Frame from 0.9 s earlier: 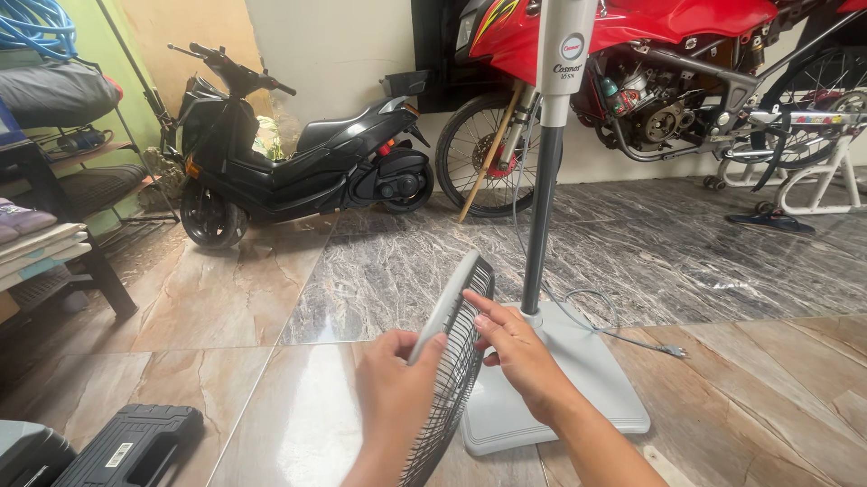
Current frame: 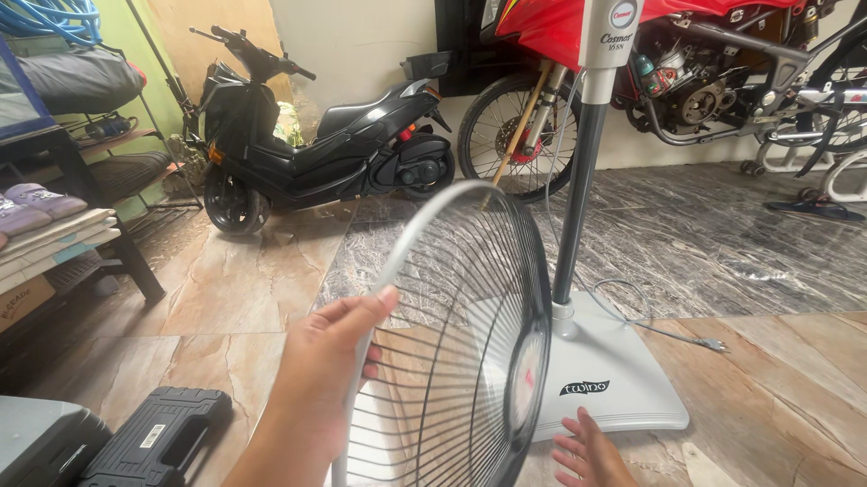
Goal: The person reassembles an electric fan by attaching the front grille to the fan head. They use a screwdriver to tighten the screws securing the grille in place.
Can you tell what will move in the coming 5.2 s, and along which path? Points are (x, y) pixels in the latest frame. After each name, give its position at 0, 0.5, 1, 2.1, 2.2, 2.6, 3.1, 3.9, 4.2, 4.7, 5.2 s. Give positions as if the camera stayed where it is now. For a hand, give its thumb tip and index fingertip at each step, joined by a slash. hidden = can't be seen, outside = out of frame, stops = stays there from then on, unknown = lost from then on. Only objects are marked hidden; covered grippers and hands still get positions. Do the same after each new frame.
round wire fan grille with grey rim: (454, 358) (441, 330) (441, 330) (479, 247) (476, 230) (423, 140) (299, 46) outside outside outside outside
left hand: (388, 295)/(391, 314) (368, 274)/(365, 299) (297, 282)/(301, 298) (251, 266)/(271, 251) (243, 247)/(264, 231) (172, 164)/(199, 156) outside/(43, 81) outside outside unknown
right hand: (583, 411)/(564, 424) (547, 397)/(515, 411) (567, 374)/(531, 361) (693, 214)/(663, 228) (694, 196)/(667, 202) (658, 93)/(631, 109) outside/(514, 14) outside outside outside outside

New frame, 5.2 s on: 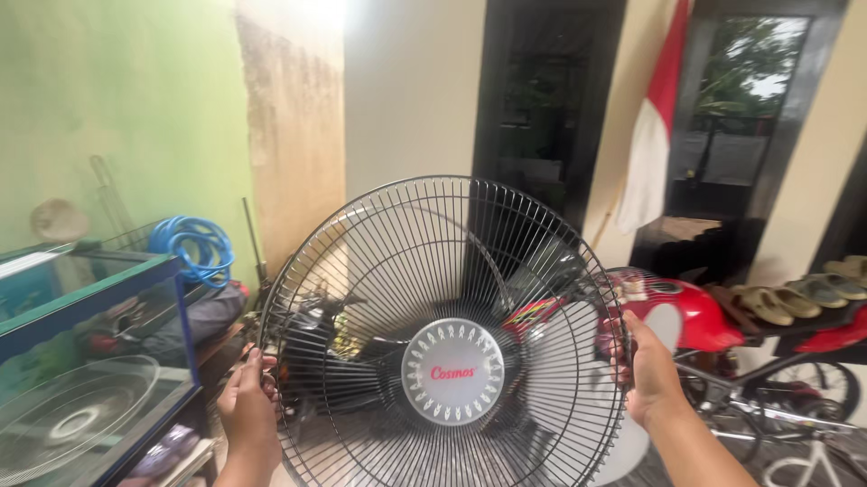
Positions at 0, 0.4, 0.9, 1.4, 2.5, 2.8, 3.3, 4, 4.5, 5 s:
round wire fan grille with grey rim: (450, 363) (488, 376) (433, 414) (344, 476) outside outside outside outside outside outside
left hand: (254, 353)/(272, 364) (296, 355)/(313, 363) (213, 410)/(240, 417) outside outside outside outside outside outside outside
right hand: (631, 314)/(619, 327) (676, 339)/(653, 345) (625, 346)/(618, 378) (532, 376)/(530, 414) outside outside outside outside outside outside

